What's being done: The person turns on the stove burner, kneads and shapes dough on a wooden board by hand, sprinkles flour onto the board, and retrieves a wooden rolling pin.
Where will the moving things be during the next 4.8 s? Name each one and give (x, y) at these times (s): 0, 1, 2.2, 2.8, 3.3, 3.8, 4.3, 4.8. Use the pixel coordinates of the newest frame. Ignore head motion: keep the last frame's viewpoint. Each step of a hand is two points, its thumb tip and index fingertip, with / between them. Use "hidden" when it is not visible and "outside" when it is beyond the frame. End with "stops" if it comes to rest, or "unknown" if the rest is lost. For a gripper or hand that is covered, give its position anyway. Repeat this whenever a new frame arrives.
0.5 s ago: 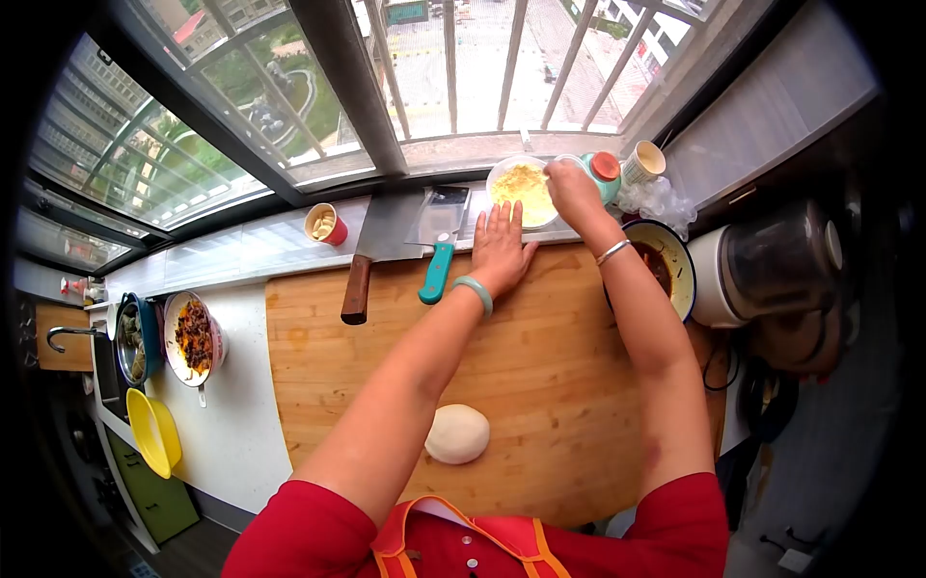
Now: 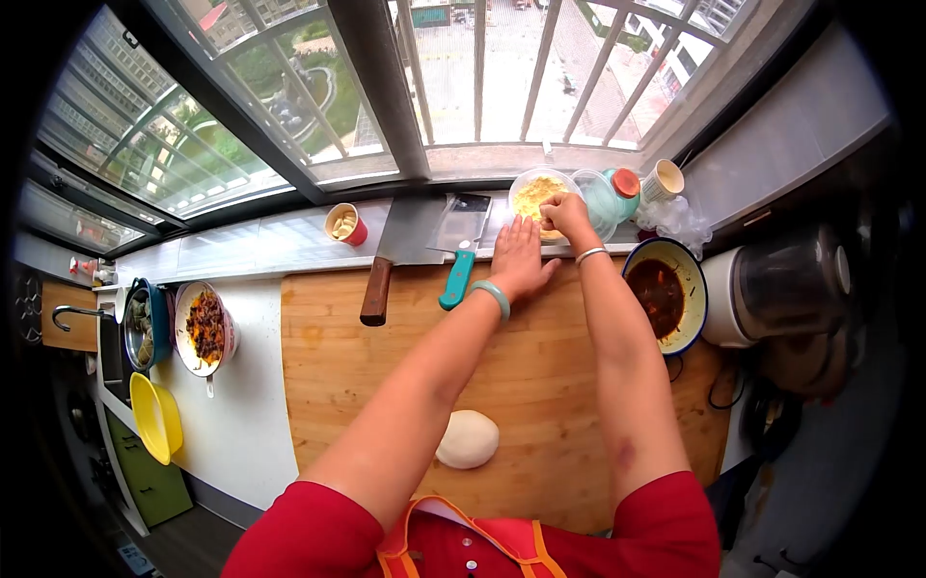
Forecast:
white dough ball: (467, 439) (467, 439) (462, 510) (472, 454) stops
left hand: (554, 258)/(532, 219) (420, 451)/(421, 426) (452, 529)/(453, 501) (436, 434)/(431, 412) (440, 438)/(438, 417) (458, 512)/(461, 482) (537, 562)/(548, 550) (677, 570)/(687, 565)
right hand: (540, 206)/(540, 209) (484, 493)/(478, 484) (468, 522)/(469, 513) (520, 406)/(514, 402) (512, 290)/(507, 287) (483, 499)/(500, 481) (575, 569)/(579, 553) outside/(655, 570)

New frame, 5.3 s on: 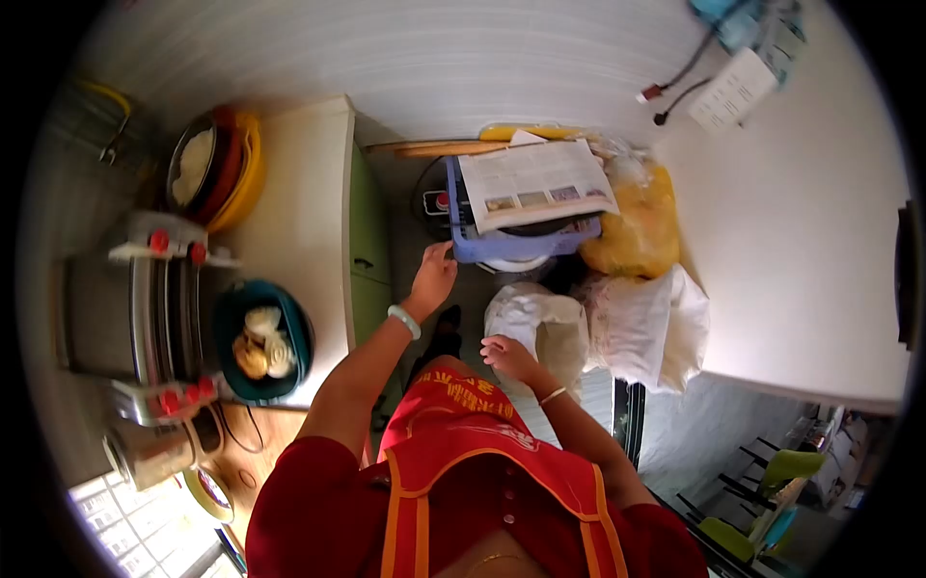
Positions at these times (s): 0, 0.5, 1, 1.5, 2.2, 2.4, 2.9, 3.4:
long wooden rolling pin: (463, 147) (464, 145) (462, 139) (442, 85) (561, 411) (538, 487) outside outside
left hand: (452, 265)/(450, 243) (444, 155)/(449, 141) (441, 144)/(445, 137) (385, 90)/(388, 86) (448, 474)/(446, 468) (432, 537)/(432, 537) outside outside
right hand: (488, 348)/(485, 343) (476, 303)/(476, 303) (478, 278)/(479, 284) (481, 307)/(477, 304) (516, 491)/(510, 480) (481, 547)/(479, 531) outside outside

